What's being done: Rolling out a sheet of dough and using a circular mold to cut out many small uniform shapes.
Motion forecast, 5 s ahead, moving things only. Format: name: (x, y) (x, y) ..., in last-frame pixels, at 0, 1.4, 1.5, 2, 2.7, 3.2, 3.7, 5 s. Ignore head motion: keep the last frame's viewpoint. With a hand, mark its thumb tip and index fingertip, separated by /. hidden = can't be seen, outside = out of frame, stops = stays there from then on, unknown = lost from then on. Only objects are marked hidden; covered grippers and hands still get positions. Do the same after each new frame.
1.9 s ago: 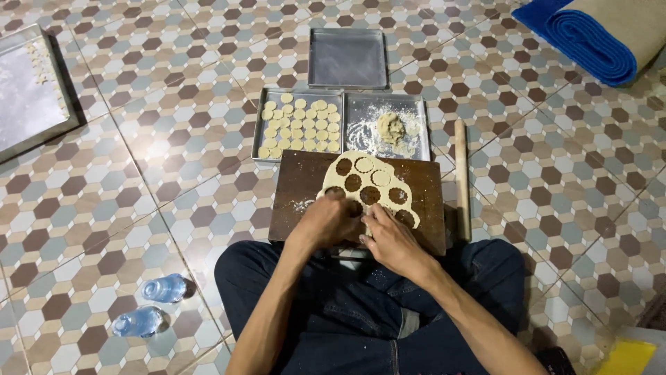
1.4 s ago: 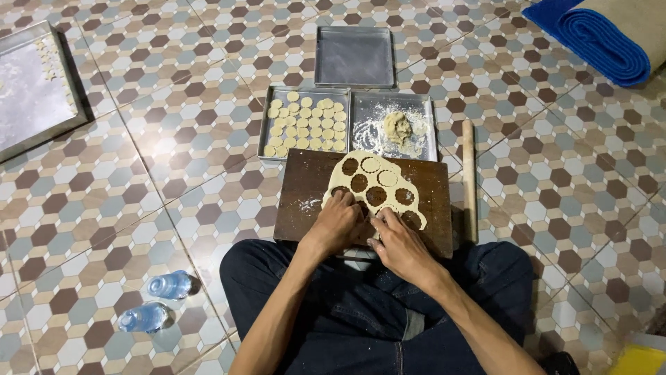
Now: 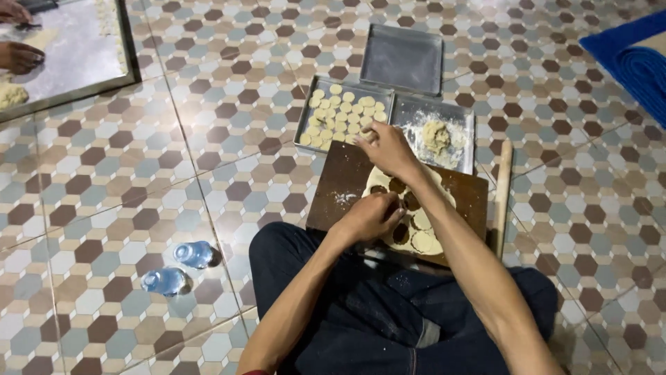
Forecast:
round dough cutout: (424, 242) (435, 249) (436, 250) (457, 237) hidden hidden hidden hidden
round dough cutout: (421, 220) (421, 220) (421, 220) (421, 220) (421, 220) (421, 220) (425, 218) (346, 115)
left hand: (398, 216)/(394, 212) (410, 228)/(408, 216) (409, 228)/(408, 216) (405, 221)/(401, 210) (404, 216)/(400, 208) (403, 216)/(402, 209) (407, 216)/(405, 210) (411, 216)/(405, 209)
right hand: (355, 142)/(361, 136) (428, 254)/(427, 239) (429, 256)/(430, 243) (448, 238)/(441, 223) (413, 148)/(416, 144) (437, 228)/(435, 213) (427, 229)/(428, 213) (352, 119)/(344, 111)

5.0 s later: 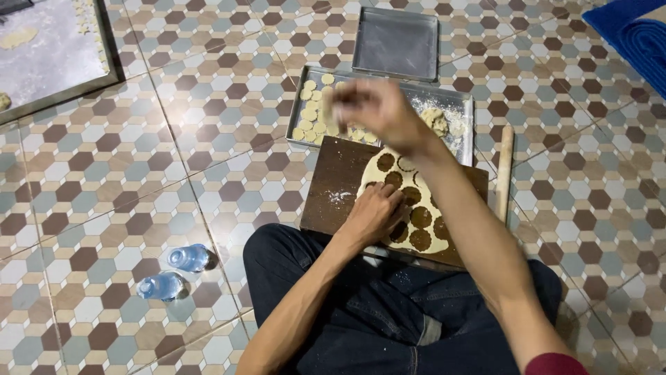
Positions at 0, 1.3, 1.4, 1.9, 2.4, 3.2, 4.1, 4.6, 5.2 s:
round dough cutout: hidden (425, 179) (424, 180) (425, 180) (430, 187) (373, 98) hidden hidden hidden
right hand: (335, 112)/(326, 104) (417, 183)/(425, 176) (417, 183)/(425, 174) (424, 186)/(423, 174) (427, 190)/(428, 182) (369, 106)/(387, 90) (413, 168)/(405, 156) (411, 172)/(413, 158) (412, 172)/(414, 165)

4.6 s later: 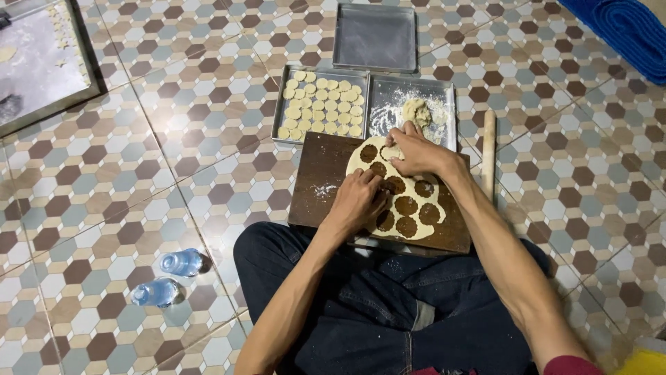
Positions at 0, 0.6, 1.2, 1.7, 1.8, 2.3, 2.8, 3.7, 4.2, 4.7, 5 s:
sheet of dough with cut-out holes: (394, 190) (394, 190) (394, 190) (394, 190) (394, 190) (394, 190) (397, 188) (411, 195) (412, 200) (426, 190) (428, 197)
round dough cutout: (391, 152) (394, 154) (389, 133) (338, 101) (308, 52) hidden hidden hidden hidden hidden hidden
left hand: (384, 199)/(378, 189) (387, 202)/(380, 189) (386, 199)/(380, 189) (388, 196)/(381, 185) (386, 196)/(381, 184) (385, 198)/(380, 190) (367, 177)/(350, 153) (416, 151)/(425, 156) (408, 242)/(381, 187) (417, 206)/(410, 155) (410, 197)/(411, 175)
right hand: (394, 161)/(396, 147) (394, 161)/(396, 154) (394, 123)/(392, 119) (347, 93)/(343, 90) (320, 54)/(313, 44) (361, 120)/(362, 116) (451, 215)/(452, 194) (406, 193)/(402, 181) (423, 178)/(416, 158) (430, 185)/(418, 163) (464, 175)/(441, 168)

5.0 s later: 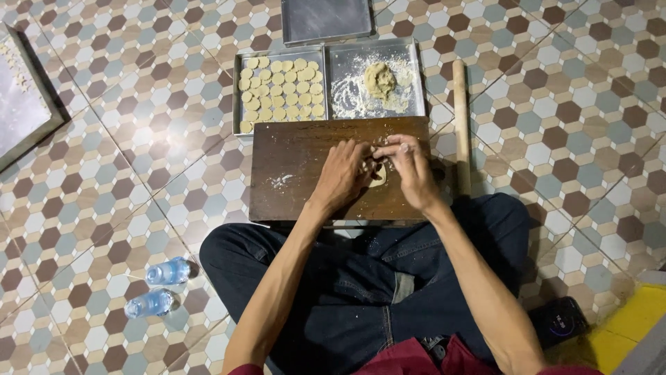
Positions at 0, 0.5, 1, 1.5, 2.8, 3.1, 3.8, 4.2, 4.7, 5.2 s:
sheet of dough with cut-out holes: (375, 171) (338, 144) (369, 151) (351, 171) (379, 171) (382, 166) (322, 167) (337, 177) (347, 175) (356, 174)
left hand: (370, 170)/(367, 147) (345, 128)/(351, 146) (335, 143)/(357, 158) (316, 129)/(345, 129) (305, 147)/(344, 153) (324, 145)/(350, 151) (305, 143)/(321, 179) (335, 149)/(338, 181) (358, 168)/(350, 178) (358, 180)/(351, 169)
right hand: (403, 143)/(386, 137) (368, 152)/(360, 137) (398, 128)/(367, 129) (349, 135)/(345, 165) (396, 132)/(381, 158) (404, 131)/(383, 159) (355, 184)/(346, 171) (395, 138)/(387, 132) (393, 108)/(399, 92) (380, 110)/(388, 93)

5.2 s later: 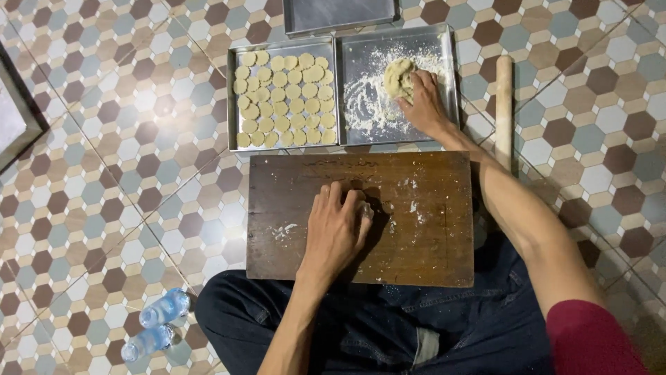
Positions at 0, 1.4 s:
small piece of dough: (408, 85) (429, 100)
right hand: (400, 98)/(411, 75) (430, 108)/(424, 86)

